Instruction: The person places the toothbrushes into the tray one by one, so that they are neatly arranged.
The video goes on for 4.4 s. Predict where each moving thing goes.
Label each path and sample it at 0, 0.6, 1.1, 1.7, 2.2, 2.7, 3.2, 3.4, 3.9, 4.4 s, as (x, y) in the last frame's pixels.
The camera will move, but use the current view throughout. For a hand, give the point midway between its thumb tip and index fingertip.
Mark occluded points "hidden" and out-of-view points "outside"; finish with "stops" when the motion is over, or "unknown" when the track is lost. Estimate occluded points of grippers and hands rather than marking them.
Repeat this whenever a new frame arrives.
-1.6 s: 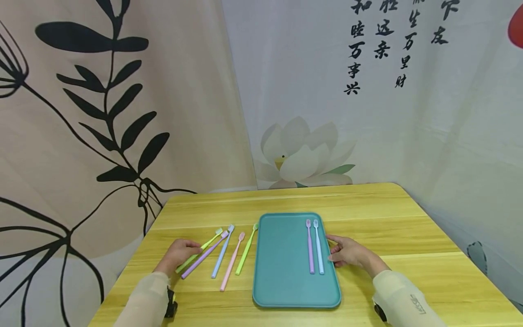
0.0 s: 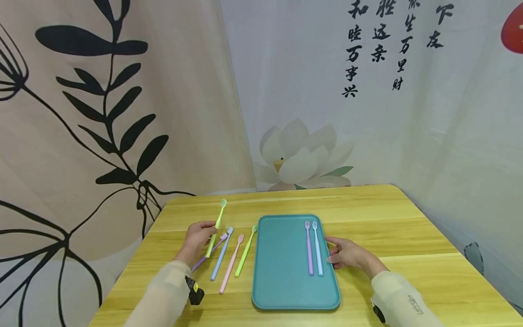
lime green toothbrush: (217, 228) (239, 224) (251, 223) (269, 229) (280, 234) (290, 241) (297, 244) (299, 245) (301, 246) (302, 248)
left hand: (212, 226) (235, 222) (248, 221) (265, 226) (277, 232) (287, 238) (294, 242) (296, 242) (297, 243) (298, 247)

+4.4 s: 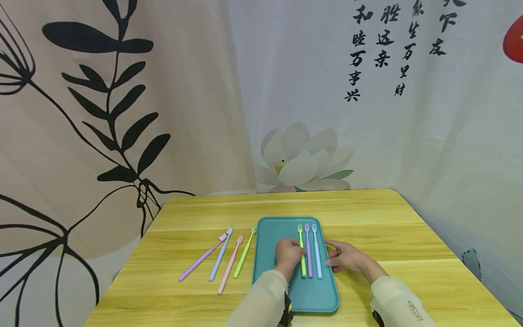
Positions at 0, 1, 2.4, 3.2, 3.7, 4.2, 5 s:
left hand: (298, 249) (295, 242) (277, 231) (255, 227) (238, 222) (222, 222) (204, 233)

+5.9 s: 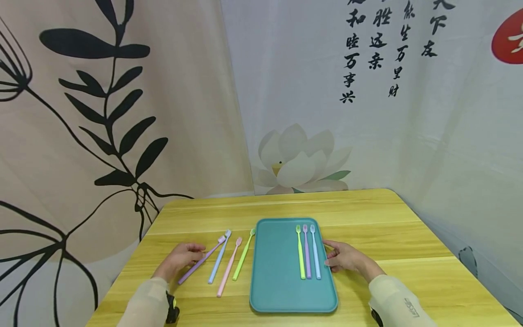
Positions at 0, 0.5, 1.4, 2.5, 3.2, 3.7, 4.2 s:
purple toothbrush: (202, 260) (202, 260) (203, 259) (208, 242) (225, 236) (236, 234) (246, 234)
left hand: (200, 252) (200, 254) (202, 257) (206, 239) (222, 233) (234, 231) (244, 231)

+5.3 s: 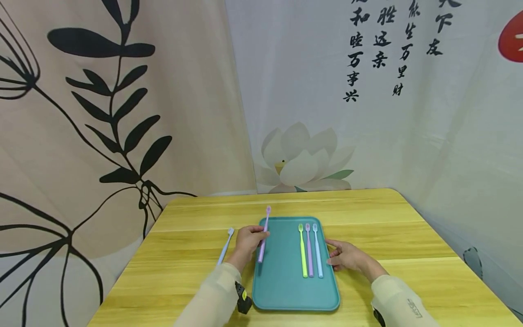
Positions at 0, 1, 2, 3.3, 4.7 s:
purple toothbrush: (265, 234) (284, 245) (294, 249) stops
left hand: (263, 231) (281, 241) (291, 245) (289, 247) (285, 237)

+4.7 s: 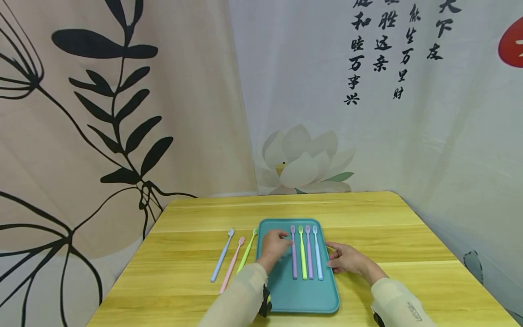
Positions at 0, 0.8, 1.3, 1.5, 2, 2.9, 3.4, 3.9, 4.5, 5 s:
left hand: (285, 239) (255, 227) (235, 222) (230, 224) (219, 231) (218, 243) (219, 246) (219, 248) stops

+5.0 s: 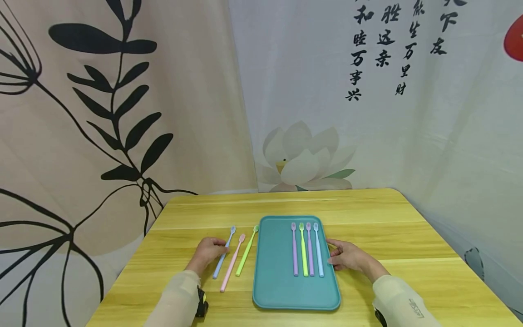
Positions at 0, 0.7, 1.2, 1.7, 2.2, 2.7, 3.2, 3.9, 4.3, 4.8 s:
light blue toothbrush: (225, 253) (224, 251) (223, 246) (226, 237) (233, 233) (242, 232) (251, 233) (269, 237) (275, 240) (282, 245)
left hand: (222, 247) (222, 246) (220, 240) (223, 231) (231, 228) (240, 227) (248, 228) (266, 232) (272, 234) (279, 240)

